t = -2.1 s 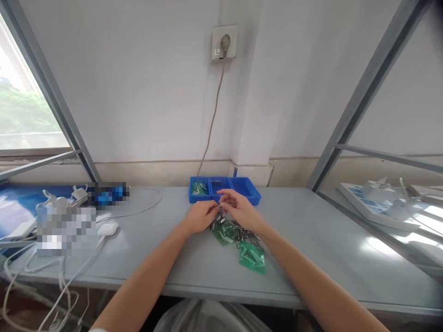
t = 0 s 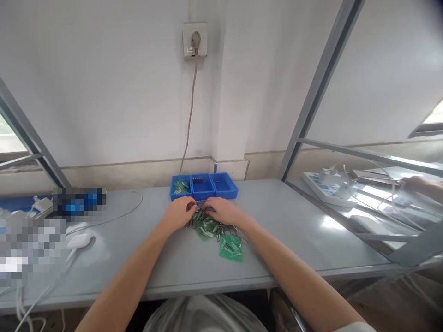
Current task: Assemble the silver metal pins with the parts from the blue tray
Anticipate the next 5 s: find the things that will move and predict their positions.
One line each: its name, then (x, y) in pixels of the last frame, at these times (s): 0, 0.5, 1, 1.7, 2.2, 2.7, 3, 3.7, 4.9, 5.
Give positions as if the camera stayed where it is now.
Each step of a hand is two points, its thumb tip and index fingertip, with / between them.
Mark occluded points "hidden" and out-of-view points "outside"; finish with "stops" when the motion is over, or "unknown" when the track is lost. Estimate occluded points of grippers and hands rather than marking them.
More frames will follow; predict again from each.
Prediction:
short silver metal sleeve: hidden hidden (210, 190) (208, 192) (203, 177) hidden hidden hidden hidden hidden
right hand: (208, 211)/(202, 211) (209, 207)/(200, 205) (209, 191)/(208, 189) (208, 195)/(206, 194) (204, 178)/(203, 177) (206, 183)/(207, 179) (206, 182)/(208, 177) (205, 182)/(205, 179) (207, 178)/(207, 175) (206, 178)/(207, 175)

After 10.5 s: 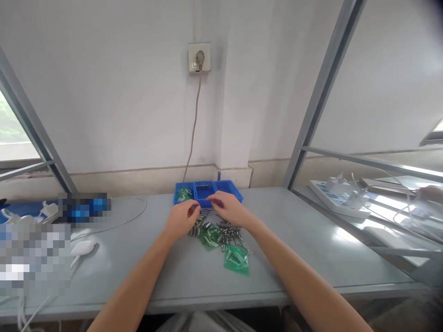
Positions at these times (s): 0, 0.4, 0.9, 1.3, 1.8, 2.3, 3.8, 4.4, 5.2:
thin silver metal pin: (208, 200) (205, 204) (202, 203) (227, 187) (230, 192) hidden hidden hidden hidden
left hand: (199, 209)/(201, 209) (203, 210)/(203, 216) (199, 206)/(199, 218) (201, 208)/(203, 217) (201, 208)/(202, 217) (200, 211)/(199, 215) (197, 219)/(200, 218) (197, 211)/(198, 210) (196, 212)/(195, 212)
right hand: (214, 205)/(206, 203) (207, 202)/(204, 199) (204, 203)/(203, 203) (231, 189)/(231, 190) (233, 184)/(234, 193) (222, 216)/(218, 217) (204, 221)/(200, 217) (201, 210)/(197, 205) (198, 211)/(197, 208)

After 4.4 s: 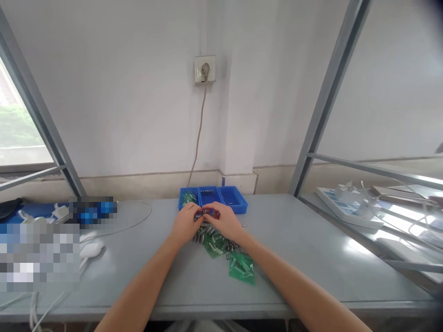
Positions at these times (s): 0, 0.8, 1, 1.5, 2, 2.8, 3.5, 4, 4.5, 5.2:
short silver metal sleeve: (203, 215) (200, 216) (201, 215) (200, 216) (207, 207) hidden hidden hidden hidden hidden
left hand: (201, 215)/(203, 214) (201, 216)/(200, 217) (200, 216)/(199, 216) (202, 212)/(197, 214) (203, 213)/(199, 210) (201, 213)/(202, 216) (201, 216)/(200, 211) (200, 221)/(198, 206) stops
right hand: (206, 214)/(201, 209) (203, 216)/(202, 212) (204, 216)/(201, 211) (204, 219)/(200, 209) (208, 208)/(206, 204) (217, 190)/(214, 188) (216, 189)/(216, 187) (215, 189)/(213, 186) (222, 206)/(219, 202) (219, 214)/(220, 205)

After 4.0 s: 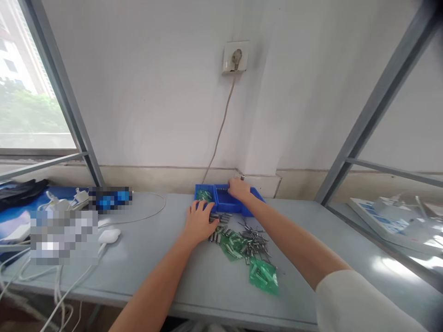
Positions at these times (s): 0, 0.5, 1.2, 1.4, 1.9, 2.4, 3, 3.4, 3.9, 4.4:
thin silver metal pin: hidden hidden hidden hidden hidden hidden (232, 221) (241, 212) (289, 184) (269, 192)
left hand: (217, 220)/(215, 204) (218, 220)/(216, 204) (219, 219)/(217, 203) (219, 219)/(217, 203) (215, 208)/(217, 208) (221, 214)/(223, 213) stops
right hand: (232, 188)/(230, 185) (242, 207)/(238, 202) (237, 215)/(238, 205) (239, 211)/(238, 199) (246, 222)/(238, 219) (242, 225)/(234, 221) (243, 229)/(234, 228) (246, 210)/(243, 211) (290, 182)/(264, 186) (265, 190)/(274, 199)

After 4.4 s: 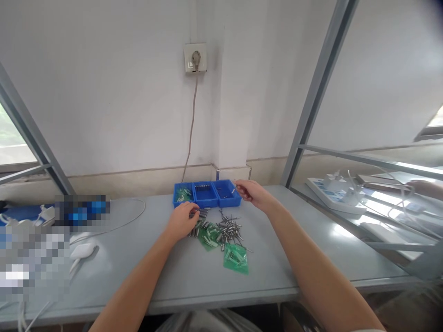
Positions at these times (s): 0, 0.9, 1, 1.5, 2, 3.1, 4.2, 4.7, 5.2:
short silver metal sleeve: hidden hidden hidden hidden hidden (201, 201) (199, 205) (200, 189) hidden
right hand: (233, 182)/(241, 189) (214, 212)/(208, 209) (213, 212)/(208, 209) (210, 214)/(209, 212) (211, 215)/(210, 213) (206, 206)/(198, 197) (201, 207)/(198, 204) (202, 192)/(200, 190) (202, 192)/(199, 191)

